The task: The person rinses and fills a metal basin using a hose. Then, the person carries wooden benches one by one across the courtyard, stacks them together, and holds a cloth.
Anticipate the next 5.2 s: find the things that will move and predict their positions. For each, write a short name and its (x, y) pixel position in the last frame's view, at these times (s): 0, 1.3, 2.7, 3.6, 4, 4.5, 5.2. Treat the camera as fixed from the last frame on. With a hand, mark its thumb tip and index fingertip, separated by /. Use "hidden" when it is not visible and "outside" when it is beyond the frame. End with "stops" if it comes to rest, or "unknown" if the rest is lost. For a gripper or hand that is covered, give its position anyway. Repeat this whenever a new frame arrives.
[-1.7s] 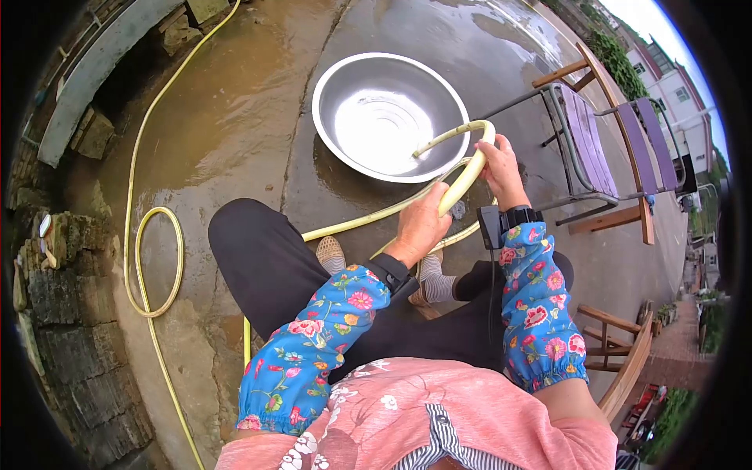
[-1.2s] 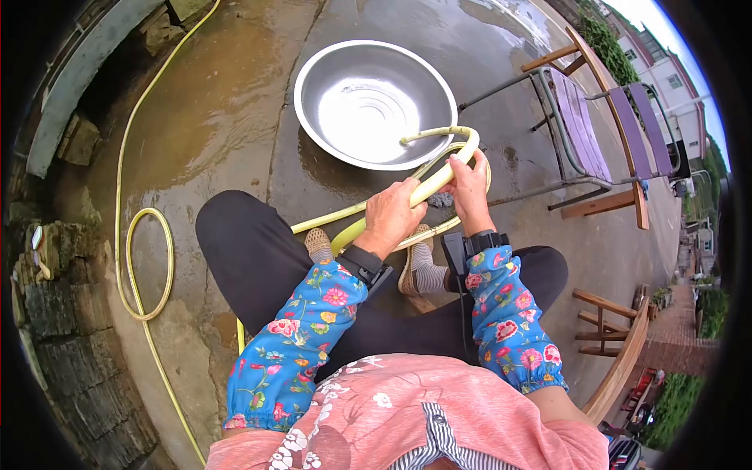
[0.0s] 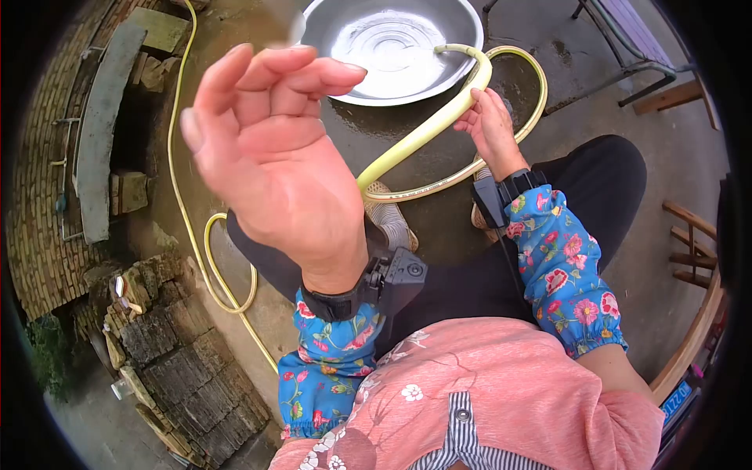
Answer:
yellow garden hose: (452, 112) (441, 120) (462, 52) (451, 53) (450, 54) (450, 50) (287, 12)
left hand: (182, 139)/(248, 42) (425, 143)/(412, 145) (468, 74)/(455, 68) (455, 73)/(448, 68) (454, 73)/(447, 69) (455, 67)/(446, 60) (292, 22)/(298, 32)
right hand: (475, 90)/(468, 88) (458, 67)/(454, 72) (452, 19)/(453, 11) (440, 22)/(445, 13) (438, 22)/(444, 14) (438, 19)/(446, 11) (469, 36)/(474, 44)

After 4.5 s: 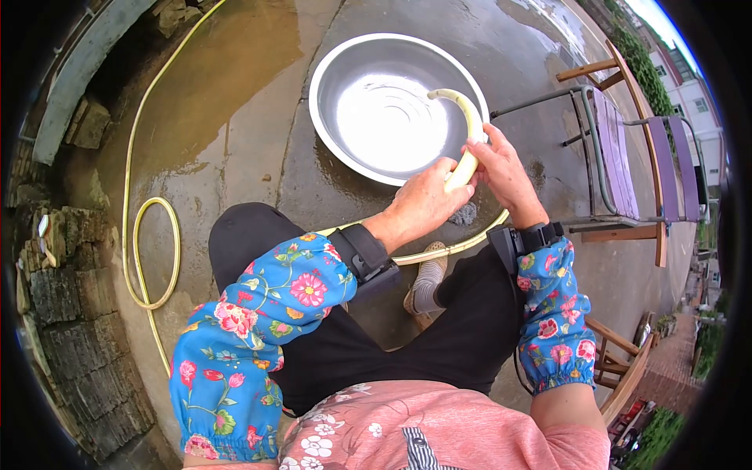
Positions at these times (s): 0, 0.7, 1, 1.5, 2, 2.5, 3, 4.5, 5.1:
yellow garden hose: (465, 169) (354, 57) (373, 59) (370, 31) (346, 53) (304, 39) (279, 52) (272, 84) (264, 80)
round metal basin: (398, 109) (399, 108) (398, 110) (399, 78) (408, 101) (368, 54) (338, 40) (336, 48) (323, 44)
left hand: (466, 192)/(458, 178) (355, 72)/(350, 84) (369, 72)/(365, 84) (362, 47)/(360, 58) (341, 69)/(335, 82) (298, 56)/(300, 64) (280, 63)/(281, 70) (273, 95)/(270, 108) (267, 91)/(264, 107)
right hand: (472, 139)/(476, 127) (471, 143)/(471, 151) (449, 167)/(445, 169) (453, 89)/(455, 97) (456, 145)/(457, 151) (394, 36)/(405, 45) (339, 45)/(353, 43) (326, 62)/(339, 61) (309, 68)/(324, 66)

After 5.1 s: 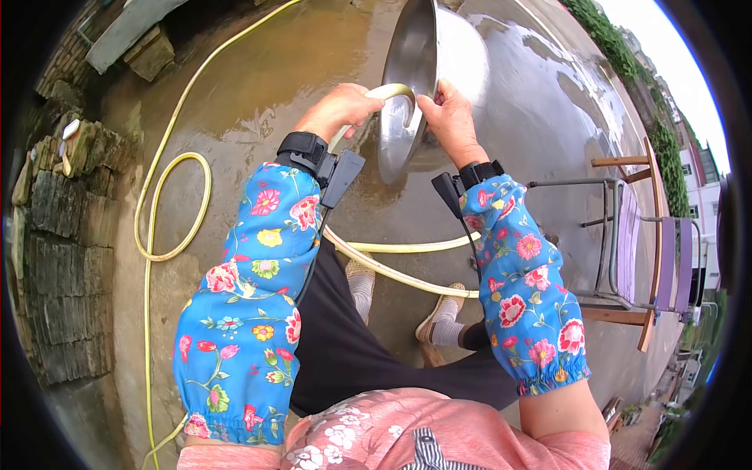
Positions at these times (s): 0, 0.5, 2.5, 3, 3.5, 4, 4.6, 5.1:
yellow garden hose: (381, 93) (377, 48) (387, 44) (383, 32) (375, 49) (390, 85) (431, 112) (438, 130)
round metal basin: (428, 80) (427, 91) (426, 95) (426, 96) (435, 103) (444, 116) (473, 134) (466, 151)
left hand: (382, 104)/(370, 116) (381, 60)/(381, 62) (389, 57)/(387, 55) (387, 44)/(385, 43) (377, 60)/(374, 64) (390, 93)/(384, 97) (415, 124)/(412, 124) (428, 141)/(425, 136)
right hand: (420, 99)/(431, 102) (436, 120)/(444, 123) (434, 123)/(442, 127) (434, 127)/(441, 130) (443, 135)/(448, 139) (459, 143)/(465, 146) (489, 149)/(490, 154) (477, 195)/(474, 200)

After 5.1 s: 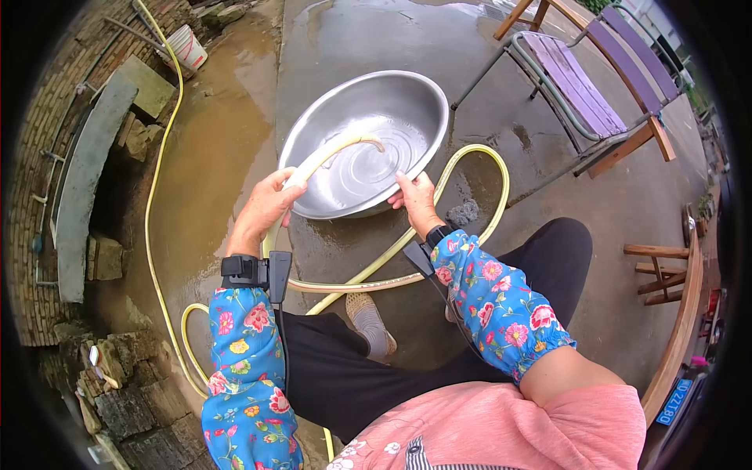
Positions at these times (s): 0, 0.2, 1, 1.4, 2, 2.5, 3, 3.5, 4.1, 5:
yellow garden hose: (308, 168) (313, 177) (288, 198) (295, 174) (314, 193) (258, 175) (255, 211) (230, 192) (221, 186) (202, 181)
round metal basin: (364, 145) (367, 156) (356, 161) stops
left hand: (305, 186)/(306, 179) (316, 191)/(314, 180) (279, 217)/(282, 207) (291, 195)/(290, 184) (307, 208)/(308, 193) (258, 196)/(252, 176) (249, 229)/(251, 212) (227, 212)/(226, 199) (220, 210)/(213, 195) (205, 204)/(199, 190)
right hand: (398, 174)/(402, 178) (410, 205)/(411, 214) (574, 171)/(574, 172) (552, 231)/(550, 213) (552, 230)/(551, 224) (550, 225)/(549, 220) (545, 222)/(544, 217) (546, 222)/(545, 217) (546, 221)/(545, 217) (541, 215)/(540, 211)

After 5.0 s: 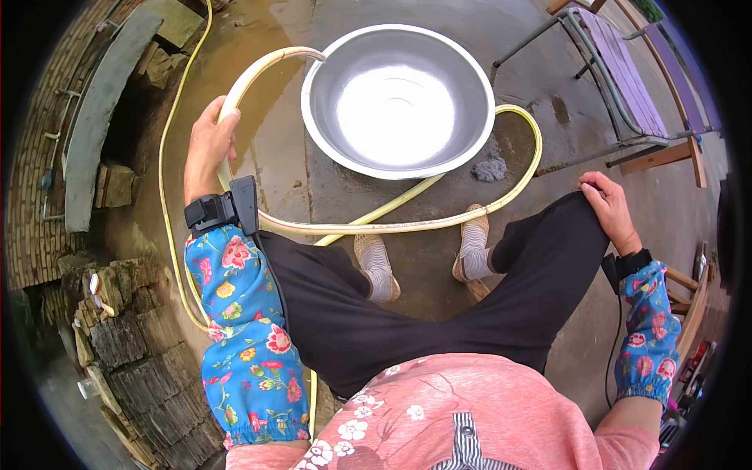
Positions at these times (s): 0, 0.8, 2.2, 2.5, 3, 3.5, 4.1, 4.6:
yellow garden hose: (239, 90) hidden (269, 67) (281, 46) (307, 30) (346, 22) (402, 42) (380, 82)

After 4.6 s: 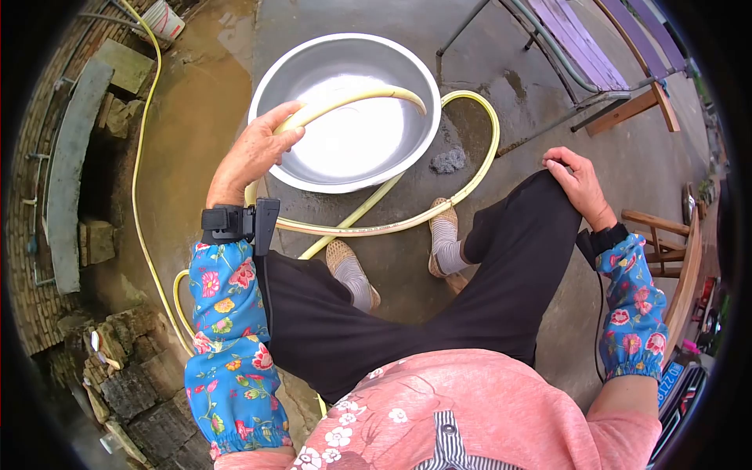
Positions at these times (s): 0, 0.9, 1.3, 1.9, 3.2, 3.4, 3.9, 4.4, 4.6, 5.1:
yellow garden hose: (308, 114) (209, 187) (206, 140) (174, 151) (183, 172) (187, 172) (195, 164) (225, 139) (241, 121) (292, 100)
round metal basin: (344, 113) (344, 113) (344, 113) (329, 100) (210, 111) (206, 119) (236, 107) (296, 100) (320, 107) (347, 118)
left hand: (303, 130)/(304, 110) (205, 218)/(206, 192) (204, 167)/(203, 151) (176, 168)/(173, 154) (186, 193)/(183, 179) (189, 192)/(184, 177) (195, 189)/(195, 175) (221, 163)/(221, 147) (237, 144)/(233, 127) (277, 117)/(275, 101)
right hand: (552, 164)/(550, 159) (539, 168)/(537, 162) (441, 98)/(445, 92) (415, 91)/(419, 92) (191, 112)/(185, 95) (190, 123)/(182, 103) (244, 88)/(247, 73) (365, 89)/(380, 82) (394, 115)/(409, 113) (427, 165)/(428, 166)

